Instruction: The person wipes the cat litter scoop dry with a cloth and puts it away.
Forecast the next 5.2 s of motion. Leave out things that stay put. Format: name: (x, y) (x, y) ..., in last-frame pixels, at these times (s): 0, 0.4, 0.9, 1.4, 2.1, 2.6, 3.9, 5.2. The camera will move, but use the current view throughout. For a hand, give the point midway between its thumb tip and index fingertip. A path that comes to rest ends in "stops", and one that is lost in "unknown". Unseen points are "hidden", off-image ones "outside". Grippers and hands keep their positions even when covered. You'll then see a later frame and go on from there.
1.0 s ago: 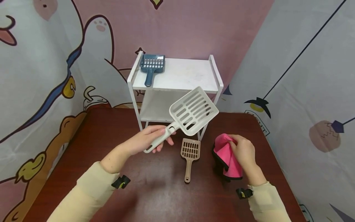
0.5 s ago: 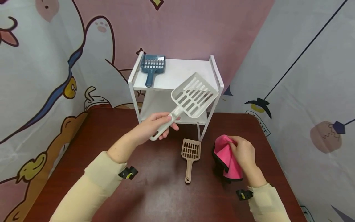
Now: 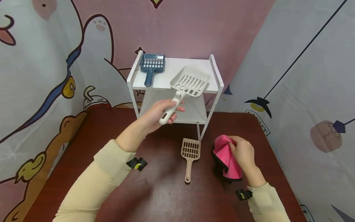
large white litter scoop: (187, 85) (185, 79) (182, 76) (180, 75) (178, 69) (178, 66) stops
left hand: (183, 103) (186, 94) (180, 93) (186, 105) (187, 94) (188, 91) (186, 153) (184, 164)

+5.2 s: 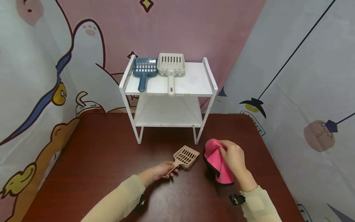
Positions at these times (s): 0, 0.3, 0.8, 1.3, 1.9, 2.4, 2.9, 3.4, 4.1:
beige litter scoop: (183, 159) (179, 155) (181, 152) (182, 155) (180, 158) (178, 163) (182, 161) (178, 157) (176, 154)
pink cloth with black trim: (219, 162) (215, 161) (199, 164) (199, 167) (216, 164) (197, 161) (200, 163) (214, 165) (203, 163)
left hand: (180, 168) (174, 164) (179, 163) (179, 163) (172, 165) (175, 167) (178, 166) (169, 164) (168, 163)
right hand: (223, 144) (219, 144) (190, 156) (192, 163) (214, 147) (184, 154) (192, 154) (215, 148) (206, 147)

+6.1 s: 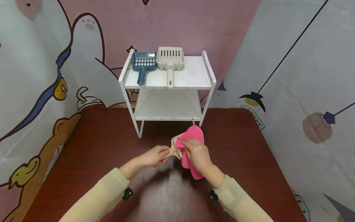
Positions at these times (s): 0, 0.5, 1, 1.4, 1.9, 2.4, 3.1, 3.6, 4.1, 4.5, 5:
beige litter scoop: (176, 147) (181, 147) (174, 143) (175, 143) (186, 146) (190, 138) (195, 116) (197, 96) (189, 79) (187, 76) (191, 76)
pink cloth with black trim: (192, 151) (205, 157) (194, 151) (197, 150) (211, 158) (214, 161) stops
left hand: (174, 155) (171, 155) (171, 151) (170, 151) (173, 151) (177, 146) (181, 128) (183, 111) (185, 96) (192, 88) (199, 92)
right hand: (186, 144) (203, 138) (194, 145) (199, 144) (214, 142) (219, 142) stops

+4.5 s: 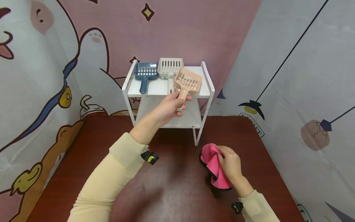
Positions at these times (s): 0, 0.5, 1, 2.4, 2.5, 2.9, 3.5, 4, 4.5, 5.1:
beige litter scoop: (187, 84) (191, 84) (193, 78) (196, 72) (196, 72) (196, 71) stops
left hand: (192, 96) (198, 99) (203, 97) (208, 86) (207, 86) (204, 84) (204, 86) (206, 92) (199, 99) unknown

